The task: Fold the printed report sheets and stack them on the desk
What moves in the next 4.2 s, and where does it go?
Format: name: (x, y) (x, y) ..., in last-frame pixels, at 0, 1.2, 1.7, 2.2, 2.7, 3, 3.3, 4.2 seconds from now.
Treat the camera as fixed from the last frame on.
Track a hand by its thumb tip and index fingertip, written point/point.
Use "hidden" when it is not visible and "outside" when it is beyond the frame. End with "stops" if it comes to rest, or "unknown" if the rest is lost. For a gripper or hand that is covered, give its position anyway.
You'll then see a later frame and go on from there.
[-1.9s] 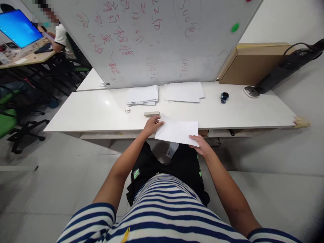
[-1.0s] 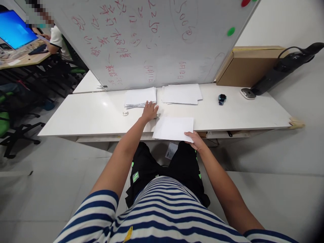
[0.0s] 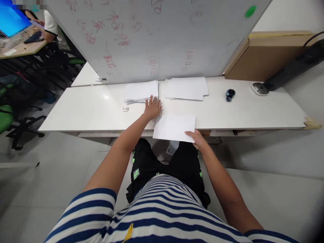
set of white report sheets: (175, 128) (188, 131) (181, 125) (138, 87) (136, 92) stops
left hand: (161, 106)/(160, 101) (148, 112)/(145, 107) (148, 113)/(146, 108) stops
right hand: (185, 132)/(185, 130) (203, 138)/(202, 131) (196, 130)/(196, 125) (152, 89)/(154, 87) (148, 93)/(149, 92) (149, 95)/(151, 86) (163, 94)/(164, 84) (192, 97)/(192, 95)

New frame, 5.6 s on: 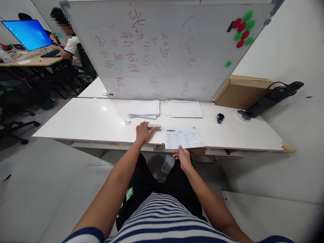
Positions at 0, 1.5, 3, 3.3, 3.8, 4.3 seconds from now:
report sheet with black logo and table: (183, 138) (166, 138) (166, 138) (166, 138) (175, 138) (179, 139)
mostly blank report sheet: (184, 109) (184, 109) (170, 131) (172, 134) (173, 134) (174, 136)
left hand: (154, 128)/(149, 123) (154, 130)/(150, 125) (156, 133)/(147, 120) (151, 129)/(147, 120) (155, 146)/(156, 148) (160, 146)/(160, 150)
right hand: (179, 144)/(177, 150) (186, 116)/(185, 116) (176, 137)/(171, 132) (167, 146)/(163, 142) (194, 146)/(193, 143) (192, 145)/(189, 149)

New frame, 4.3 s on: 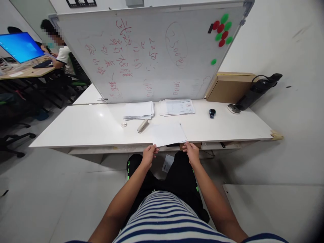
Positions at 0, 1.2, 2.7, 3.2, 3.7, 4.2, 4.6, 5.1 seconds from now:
report sheet with black logo and table: (170, 135) (167, 136) (168, 131) (169, 132) (168, 133) (169, 145) (173, 152) (170, 135)
mostly blank report sheet: (169, 134) (168, 142) (170, 134) (171, 136) (173, 135) (174, 148) (177, 156) hidden
right hand: (187, 141)/(185, 145) (183, 146)/(182, 146) (185, 139)/(187, 136) (186, 139)/(189, 135) unknown

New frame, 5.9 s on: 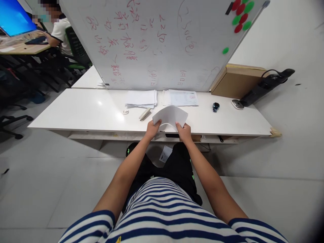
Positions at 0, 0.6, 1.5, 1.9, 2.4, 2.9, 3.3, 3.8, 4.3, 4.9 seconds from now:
beige stapler: (145, 114) (147, 113) (151, 119) (151, 119) (151, 119) (151, 119) (151, 119) (152, 118) (148, 118) (148, 118)
report sheet with black logo and table: (170, 116) (181, 131) (167, 131) (169, 131) (168, 133) (166, 133) (166, 132) (166, 132) (181, 129) (179, 131)
left hand: (161, 121)/(161, 122) (151, 114)/(148, 109) (155, 111)/(155, 110) (155, 112)/(154, 111) (154, 112)/(154, 112) (154, 112)/(155, 112) (155, 113)/(155, 107) (154, 110)/(153, 108) (149, 118)/(146, 116) (150, 121)/(146, 116)
right hand: (176, 124)/(175, 124) (188, 139)/(187, 141) (176, 139)/(177, 140) (175, 139)/(176, 140) (174, 140)/(175, 141) (174, 140)/(175, 141) (173, 140)/(174, 142) (173, 140)/(174, 141) (190, 139)/(190, 139) (187, 140)/(188, 141)

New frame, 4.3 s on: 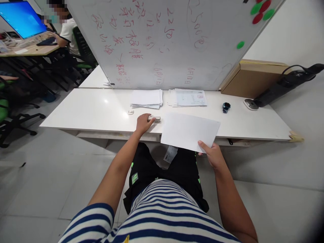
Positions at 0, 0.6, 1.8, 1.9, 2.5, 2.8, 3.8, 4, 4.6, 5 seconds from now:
report sheet with black logo and table: (189, 132) (186, 134) (147, 93) (145, 94) (145, 98) stops
bluish form with red stamp: (191, 97) (191, 97) (191, 97) (191, 97) (191, 97) (191, 97) (189, 91) (201, 90) (189, 115) (184, 121)
left hand: (154, 119)/(152, 116) (155, 121)/(152, 116) (155, 121)/(151, 117) (155, 121)/(151, 117) (155, 121)/(151, 117) (154, 120)/(151, 116) (154, 119)/(151, 116) (153, 118)/(149, 114) (175, 114)/(186, 118) (174, 116)/(172, 117)
right hand: (198, 142)/(198, 142) (195, 143)/(196, 144) (156, 98)/(158, 96) (155, 98)/(156, 96) (158, 99)/(165, 93) (181, 104)/(180, 98) (195, 93)/(194, 93) (210, 97)/(204, 96) (184, 136)/(181, 131) (181, 135)/(177, 131)

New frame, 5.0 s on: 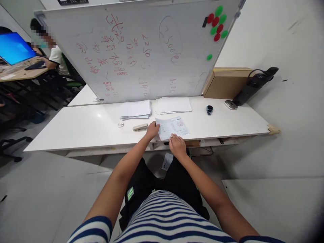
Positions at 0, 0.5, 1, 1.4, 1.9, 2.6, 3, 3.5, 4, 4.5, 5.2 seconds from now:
bluish form with red stamp: (172, 128) (172, 130) (173, 130) (173, 129) (166, 137) hidden hidden hidden hidden hidden (168, 131)
white report sheet: (175, 104) (175, 104) (175, 104) (174, 108) (169, 126) (169, 129) (171, 129) (169, 129) stops
white report sheet: hidden hidden hidden hidden (173, 106) (173, 106) (173, 106) (173, 107) (172, 107) (168, 126) (167, 128)
left hand: (162, 124)/(161, 125) (159, 128)/(157, 128) (160, 127)/(157, 128) (160, 127)/(157, 128) (156, 124)/(157, 127) (158, 125)/(155, 129) (158, 125)/(155, 129) (158, 125)/(156, 129) (158, 125)/(156, 129) (156, 123)/(156, 129) (158, 125)/(156, 126)
right hand: (171, 141)/(167, 138) (175, 117)/(173, 114) (179, 114)/(175, 109) (178, 112)/(177, 111) (175, 136)/(172, 133) (173, 133)/(168, 131) (173, 115)/(170, 111) (173, 115)/(173, 115) (174, 111)/(174, 111) (170, 135)/(167, 132) (180, 130)/(189, 122)

